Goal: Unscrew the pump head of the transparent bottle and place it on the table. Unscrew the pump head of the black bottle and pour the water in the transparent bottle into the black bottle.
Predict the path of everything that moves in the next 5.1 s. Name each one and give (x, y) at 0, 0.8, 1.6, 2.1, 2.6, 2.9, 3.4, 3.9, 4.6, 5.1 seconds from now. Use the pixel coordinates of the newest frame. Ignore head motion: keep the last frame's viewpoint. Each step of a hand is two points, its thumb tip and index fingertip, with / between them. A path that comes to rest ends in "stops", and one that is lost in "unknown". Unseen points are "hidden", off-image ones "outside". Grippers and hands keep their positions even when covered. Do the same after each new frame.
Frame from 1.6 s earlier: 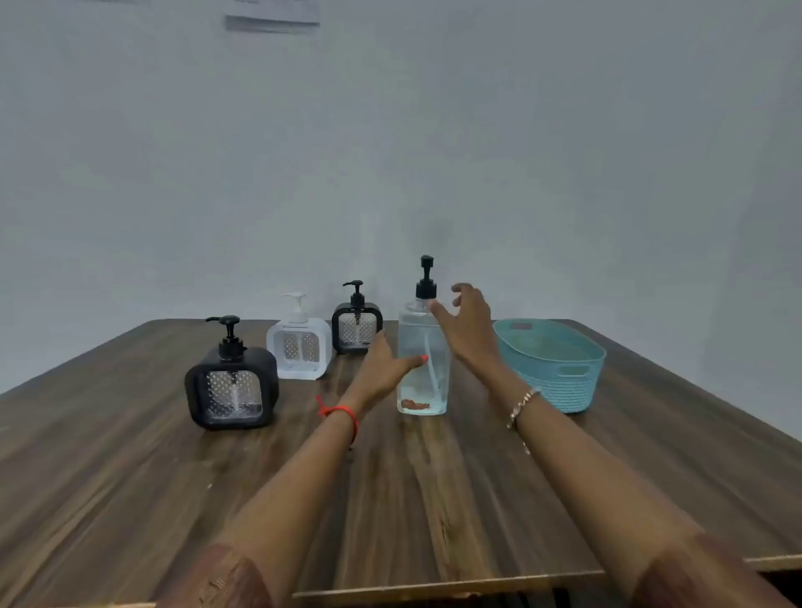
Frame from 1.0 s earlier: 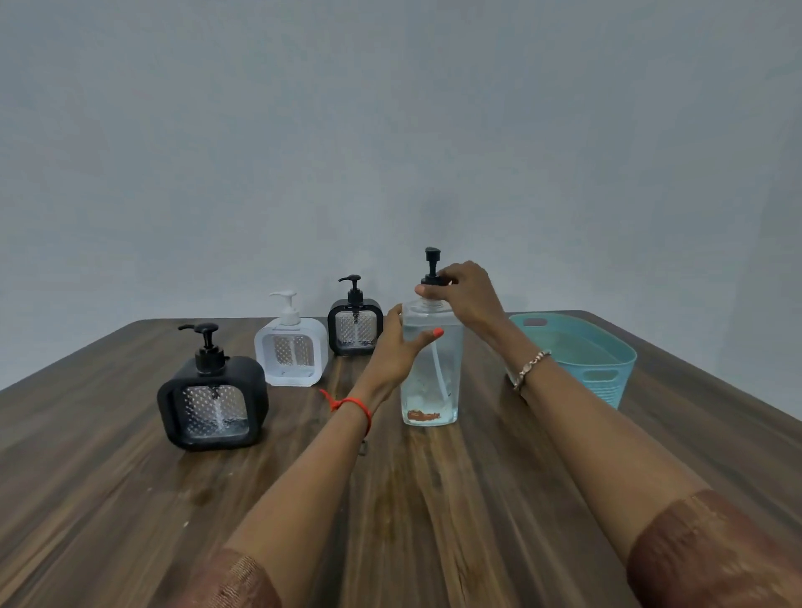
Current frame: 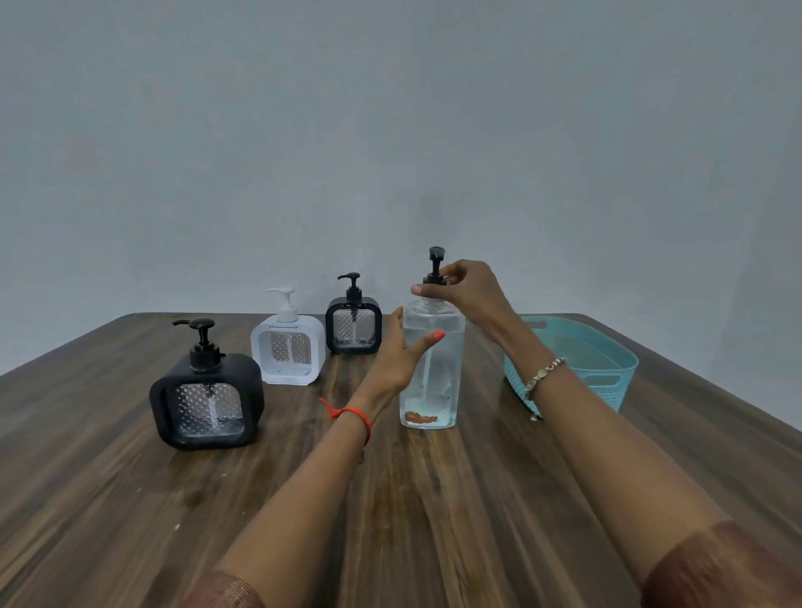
black pump head with long tube: (435, 276) (433, 275) (434, 273) (468, 202) (534, 148) (613, 119) (510, 432) (467, 440) stops
black square bottle: (207, 402) (207, 402) (207, 402) (207, 402) (207, 402) (207, 402) (207, 402) (207, 402) (207, 402) (226, 405)
black pump head with short tube: (205, 352) (205, 352) (205, 352) (205, 352) (205, 352) (205, 352) (205, 352) (205, 352) (205, 352) (226, 340)
left hand: (442, 327)/(420, 303) (443, 326)/(421, 302) (446, 326)/(418, 303) (444, 327)/(423, 304) (444, 328)/(423, 304) (444, 326)/(421, 303) (444, 328)/(425, 302) (430, 345)/(410, 321) (165, 357)/(155, 339) (222, 384)/(196, 351)
right hand: (415, 288)/(434, 277) (408, 289)/(424, 290) (418, 289)/(428, 289) (449, 209)/(457, 218) (503, 152)/(504, 166) (565, 125)/(571, 124) (506, 438)/(477, 400) (516, 405)/(477, 376) (197, 359)/(230, 331) (192, 354)/(226, 365)

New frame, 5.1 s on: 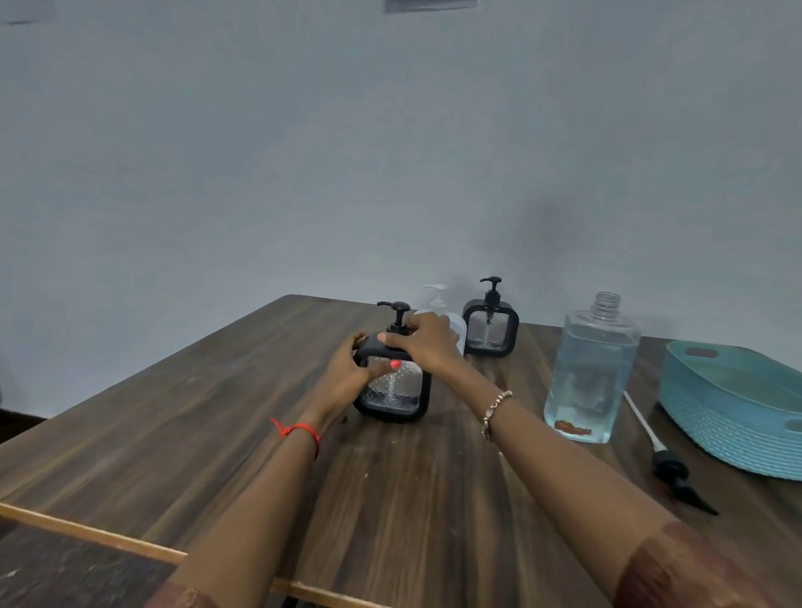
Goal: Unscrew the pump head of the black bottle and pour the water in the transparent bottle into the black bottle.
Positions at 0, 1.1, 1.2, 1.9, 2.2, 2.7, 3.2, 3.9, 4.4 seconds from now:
black square bottle: (393, 382) (482, 401) (479, 400) (473, 401) (472, 403) (463, 405) (433, 398) (478, 387) (489, 378)
black pump head with short tube: (399, 326) (504, 339) (499, 340) (496, 340) (496, 341) (548, 298) (547, 406) (630, 479) (630, 479)
left hand: (397, 364)/(372, 333) (487, 378)/(480, 354) (484, 380)/(474, 355) (476, 381)/(465, 354) (475, 383)/(464, 357) (467, 384)/(454, 358) (437, 373)/(419, 356) (478, 364)/(464, 343) (491, 362)/(473, 339)
right hand: (377, 334)/(399, 348) (485, 347)/(490, 338) (502, 350)/(493, 336) (469, 350)/(481, 349) (481, 354)/(475, 337) (504, 288)/(510, 287) (515, 401)/(506, 379) (610, 362)/(647, 338) (567, 372)/(587, 344)

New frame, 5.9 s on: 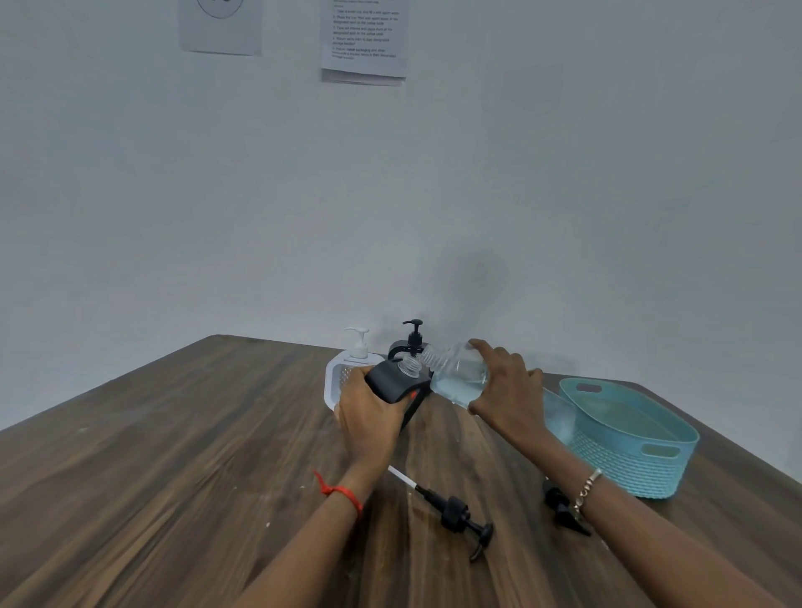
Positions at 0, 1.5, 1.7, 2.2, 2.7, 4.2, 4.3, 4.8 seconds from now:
black square bottle: (400, 390) (395, 403) (394, 403) (394, 403) (392, 406) stops
left hand: (422, 383)/(384, 369) (419, 395)/(380, 383) (420, 396)/(380, 385) (418, 399)/(379, 388) (414, 400)/(376, 390) stops

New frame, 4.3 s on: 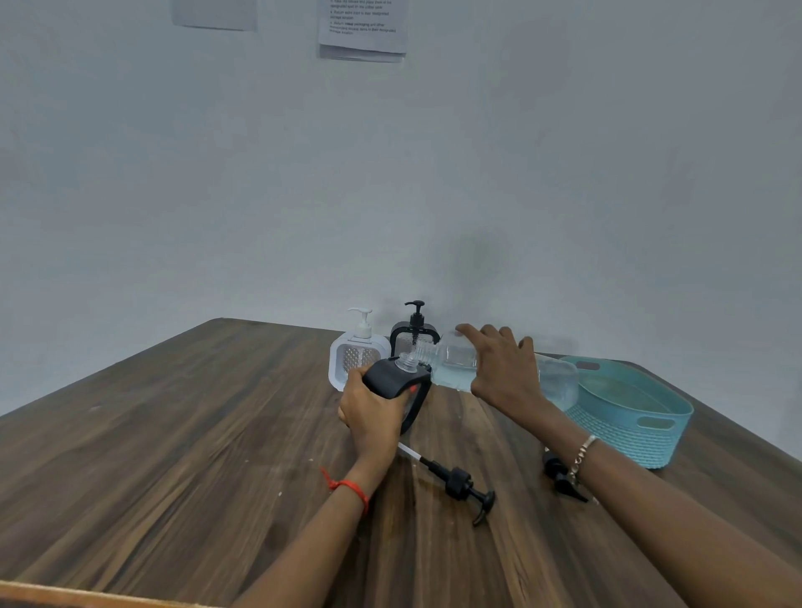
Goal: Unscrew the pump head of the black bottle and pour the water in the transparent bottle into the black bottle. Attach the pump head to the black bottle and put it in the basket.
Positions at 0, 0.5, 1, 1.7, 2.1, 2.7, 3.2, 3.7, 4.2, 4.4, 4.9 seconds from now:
tall transparent bottle: (496, 372) (496, 370) (492, 374) (494, 390) (507, 410) stops
black square bottle: (397, 386) (398, 387) (396, 385) (392, 391) (393, 389) (390, 395) (409, 406) (433, 411) (428, 426) stops
black pump head with short tube: (457, 483) (457, 483) (457, 483) (457, 483) (457, 483) (519, 342) (473, 313) (435, 346) (437, 365) (432, 362) (439, 359)
left hand: (419, 383)/(380, 371) (419, 381)/(382, 370) (415, 378)/(377, 368) (401, 375)/(372, 356) (402, 371)/(372, 355) (399, 376)/(368, 357) (416, 393)/(386, 364) (432, 397)/(413, 367) (430, 412)/(408, 379) (429, 410)/(408, 380) (432, 410)/(416, 379)
right hand: (483, 370)/(458, 321) (484, 370)/(458, 321) (470, 388)/(458, 328) (477, 392)/(488, 360) (457, 423)/(473, 412) (535, 348)/(525, 345) (499, 313)/(470, 314) (443, 359)/(407, 309) (432, 359)/(452, 340) (438, 370)/(437, 357) (422, 380)/(431, 357)

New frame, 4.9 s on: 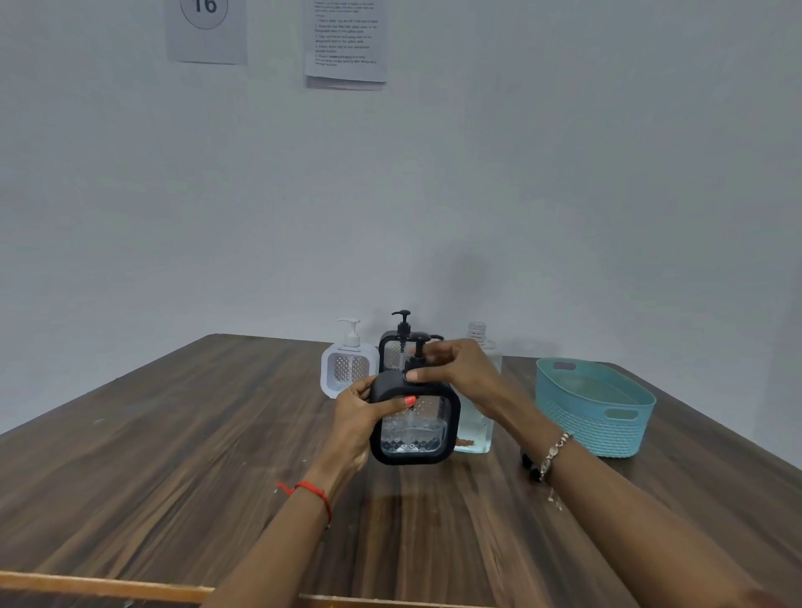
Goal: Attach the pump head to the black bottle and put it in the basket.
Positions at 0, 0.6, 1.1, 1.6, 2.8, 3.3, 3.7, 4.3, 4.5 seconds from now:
black square bottle: (415, 420) (417, 417) (421, 428) (418, 423) (424, 425) (436, 425) (504, 412) (622, 346) (620, 364)
black pump head with short tube: (419, 360) (422, 357) (424, 364) (422, 361) (426, 361) (439, 363) (510, 353) (634, 299) (629, 321)
left hand: (413, 407)/(399, 379) (416, 404)/(405, 377) (420, 411)/(408, 385) (417, 410)/(409, 381) (421, 411)/(411, 385) (438, 410)/(419, 381) (509, 395)/(493, 369) (601, 342)/(602, 318) (603, 357)/(585, 325)
right hand: (403, 379)/(413, 359) (411, 368)/(408, 353) (403, 373)/(412, 368) (414, 374)/(410, 359) (416, 378)/(416, 357) (424, 380)/(436, 353) (523, 409)/(526, 362) (645, 348)/(651, 314) (642, 364)/(642, 331)

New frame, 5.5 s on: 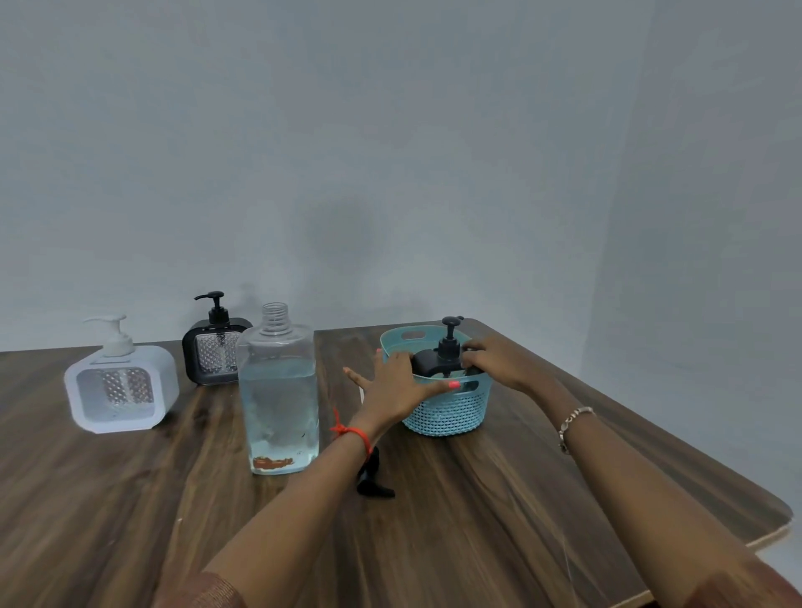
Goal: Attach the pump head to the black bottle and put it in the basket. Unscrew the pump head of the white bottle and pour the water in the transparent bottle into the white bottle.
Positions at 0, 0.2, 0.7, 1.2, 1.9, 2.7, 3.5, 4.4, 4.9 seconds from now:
black pump head with short tube: (449, 343) (449, 345) (440, 348) (428, 352) stops
white square pump bottle: (122, 389) (122, 389) (122, 389) (122, 389) (117, 386) (85, 460) (82, 471) (77, 465) (75, 463)
left hand: (457, 374)/(423, 372) (450, 376)/(416, 355) (411, 311)/(400, 283) (100, 323)/(102, 312) (118, 374)/(119, 360) (84, 450)/(83, 418) (66, 467)/(67, 424) (66, 451)/(52, 416) (60, 452)/(51, 416)
right hand: (460, 357)/(464, 371) (463, 353)/(463, 374) (431, 279)/(409, 278) (114, 296)/(126, 293) (106, 369)/(138, 349) (48, 397)/(91, 404) (33, 406)/(59, 403) (5, 399)/(66, 368) (16, 399)/(63, 362)

